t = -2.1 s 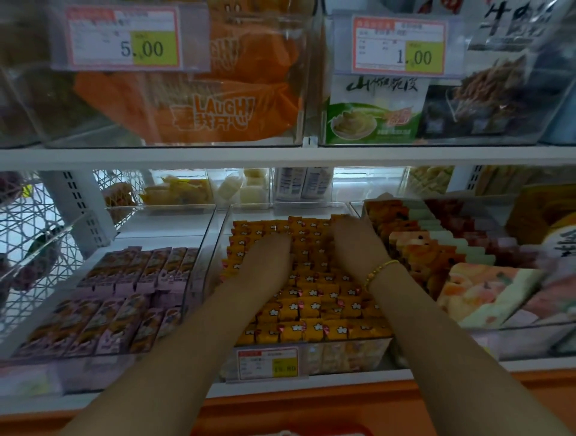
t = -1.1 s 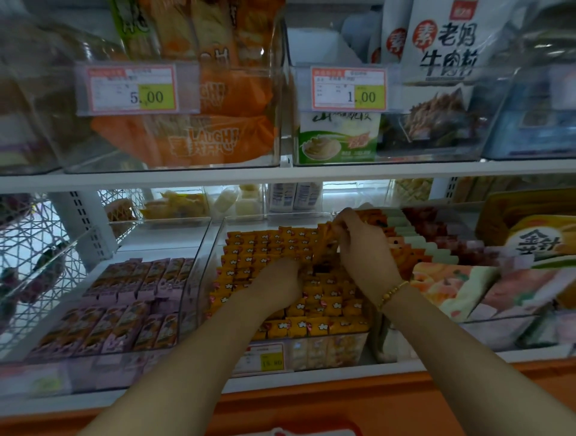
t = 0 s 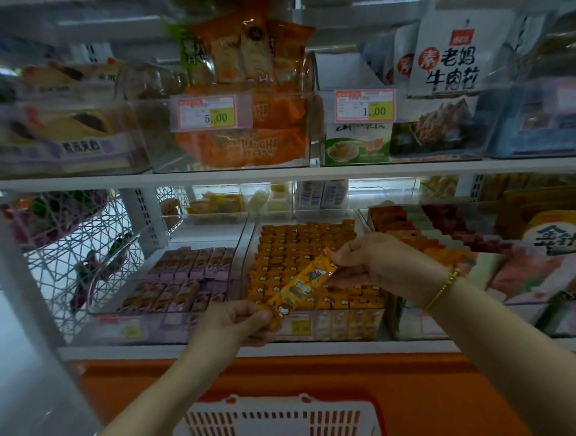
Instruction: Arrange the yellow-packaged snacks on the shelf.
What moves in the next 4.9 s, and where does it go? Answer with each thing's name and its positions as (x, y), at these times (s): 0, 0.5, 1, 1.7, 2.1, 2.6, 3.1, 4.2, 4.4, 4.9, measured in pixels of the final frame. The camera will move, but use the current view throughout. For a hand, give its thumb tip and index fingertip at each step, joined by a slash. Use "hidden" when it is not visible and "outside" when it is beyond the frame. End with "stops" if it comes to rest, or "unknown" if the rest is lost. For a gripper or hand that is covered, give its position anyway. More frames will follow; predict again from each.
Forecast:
yellow snack packet: (301, 287) (303, 294) (310, 294) (303, 310) (311, 278) (351, 228) (347, 232) hidden hidden hidden
left hand: (270, 313)/(277, 325) (268, 314)/(282, 327) (265, 308)/(294, 318) (305, 330)/(305, 328) (317, 307)/(301, 274) (321, 243)/(319, 241) (324, 251)/(320, 253) (350, 257)/(348, 256) (350, 257)/(347, 259) (345, 262)/(343, 257)
right hand: (329, 258)/(328, 266) (322, 260)/(317, 271) (330, 301)/(312, 278) (325, 278)/(313, 269) (325, 261)/(322, 260) (358, 215)/(355, 207) (351, 216)/(350, 209) (363, 237)/(366, 245) (361, 236)/(361, 239) (364, 203)/(361, 210)

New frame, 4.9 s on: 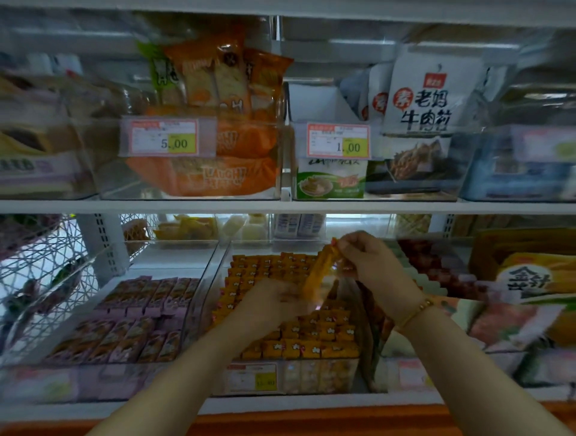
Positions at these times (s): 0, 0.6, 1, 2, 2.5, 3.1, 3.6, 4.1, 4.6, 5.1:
yellow snack packet: (321, 274) (245, 329) (243, 331) (278, 312) (340, 266) hidden hidden hidden hidden hidden
yellow snack packet: hidden hidden hidden hidden hidden hidden hidden hidden (297, 269) (242, 338)
left hand: (317, 305)/(316, 298) (210, 371)/(216, 384) (195, 350)/(216, 369) (282, 337)/(271, 312) unknown
right hand: (338, 239)/(336, 246) (272, 284)/(261, 298) (249, 323)/(244, 301) (278, 300)/(287, 287) (341, 265)/(339, 249) (338, 277)/(340, 287) (354, 271)/(352, 269) (355, 272)/(349, 271) (342, 265)/(337, 271) (230, 346)/(231, 339)

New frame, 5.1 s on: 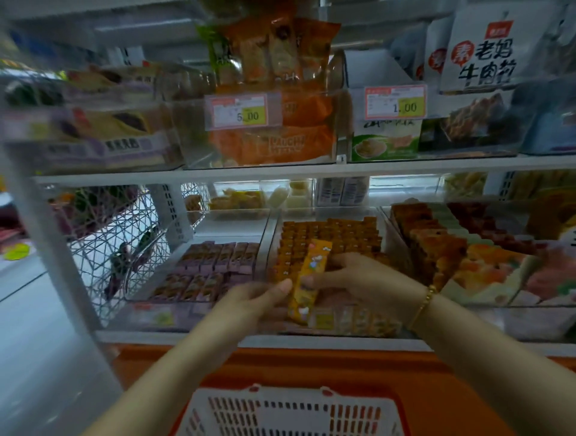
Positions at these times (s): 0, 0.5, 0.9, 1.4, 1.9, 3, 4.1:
yellow snack packet: (309, 280) (299, 275) (300, 271) (311, 290) (308, 286) hidden hidden
left hand: (292, 284)/(297, 295) (278, 314)/(285, 324) (265, 307)/(289, 317) (298, 310)/(313, 309) (307, 309)/(292, 276) (260, 273)/(266, 255) (250, 284)/(257, 260)
right hand: (301, 284)/(298, 281) (307, 248)/(298, 264) (312, 275)/(304, 263) (332, 277)/(315, 262) (326, 273)/(324, 267) (379, 225)/(380, 228) (367, 239)/(344, 234)

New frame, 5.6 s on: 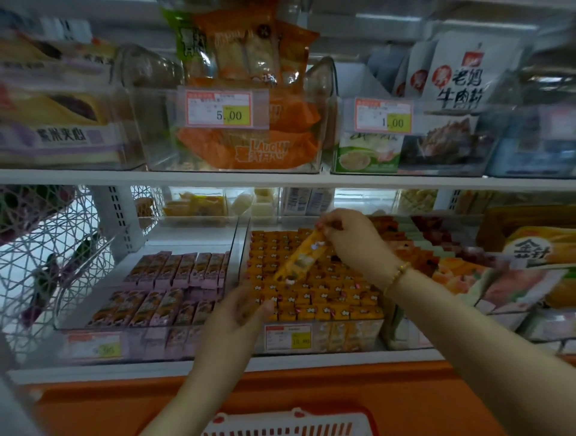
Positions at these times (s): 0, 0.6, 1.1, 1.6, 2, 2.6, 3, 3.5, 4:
yellow snack packet: (302, 257) (285, 278) (293, 281) (283, 283) (293, 266) (276, 289) (276, 289) (354, 234) (340, 239)
left hand: (276, 299)/(262, 274) (274, 319)/(275, 321) (283, 316)/(295, 351) (268, 309)/(287, 338) (261, 323)/(281, 305) (273, 304)/(283, 301) (285, 316)/(274, 292) (253, 315)/(230, 268) (235, 304)/(243, 275)
right hand: (325, 227)/(313, 227) (308, 234)/(289, 240) (317, 247)/(317, 248) (325, 248)/(307, 253) (326, 278)/(307, 251) (304, 263)/(289, 242) (283, 269)/(285, 278) (362, 229)/(362, 215) (346, 233)/(341, 222)

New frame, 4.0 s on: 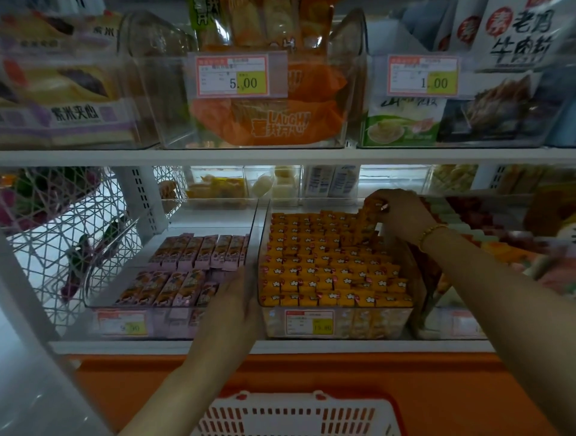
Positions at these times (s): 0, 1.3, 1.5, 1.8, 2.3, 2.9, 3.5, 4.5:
yellow snack packet: hidden hidden hidden hidden hidden (329, 241) (324, 285) (323, 281)
left hand: (254, 288)/(262, 258) (263, 290)/(264, 264) (261, 292)/(258, 262) (261, 291)/(265, 265) (261, 294)/(264, 265) (296, 296)/(281, 270) (298, 336)/(309, 344) (296, 300)/(319, 303)

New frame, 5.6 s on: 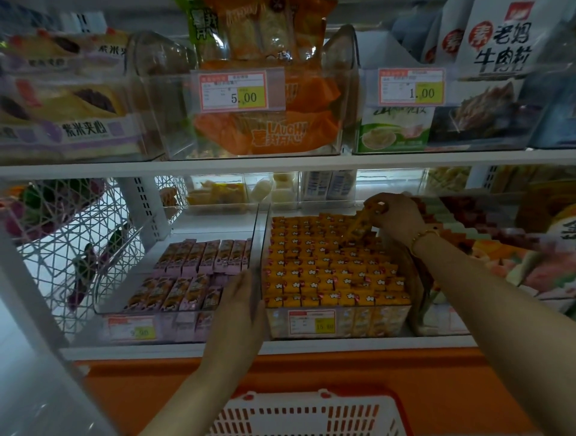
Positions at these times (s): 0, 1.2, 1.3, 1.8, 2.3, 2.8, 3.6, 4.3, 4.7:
yellow snack packet: hidden hidden hidden (335, 228) (320, 237) (320, 266) (302, 276) (286, 271) (311, 240)
left hand: (260, 291)/(258, 259) (264, 293)/(247, 253) (263, 291)/(248, 251) (266, 292)/(255, 251) (296, 291)/(288, 271) (296, 322)/(289, 325) (263, 297)/(285, 325) (288, 308)/(276, 289) (275, 288)/(268, 266)
right hand: (365, 214)/(365, 204) (332, 236)/(325, 231) (329, 235)/(314, 224) (348, 232)/(329, 210) (338, 191)/(337, 194) (342, 213)/(337, 225) (310, 252)/(306, 245) (302, 226)/(298, 235) (315, 241)/(313, 229)

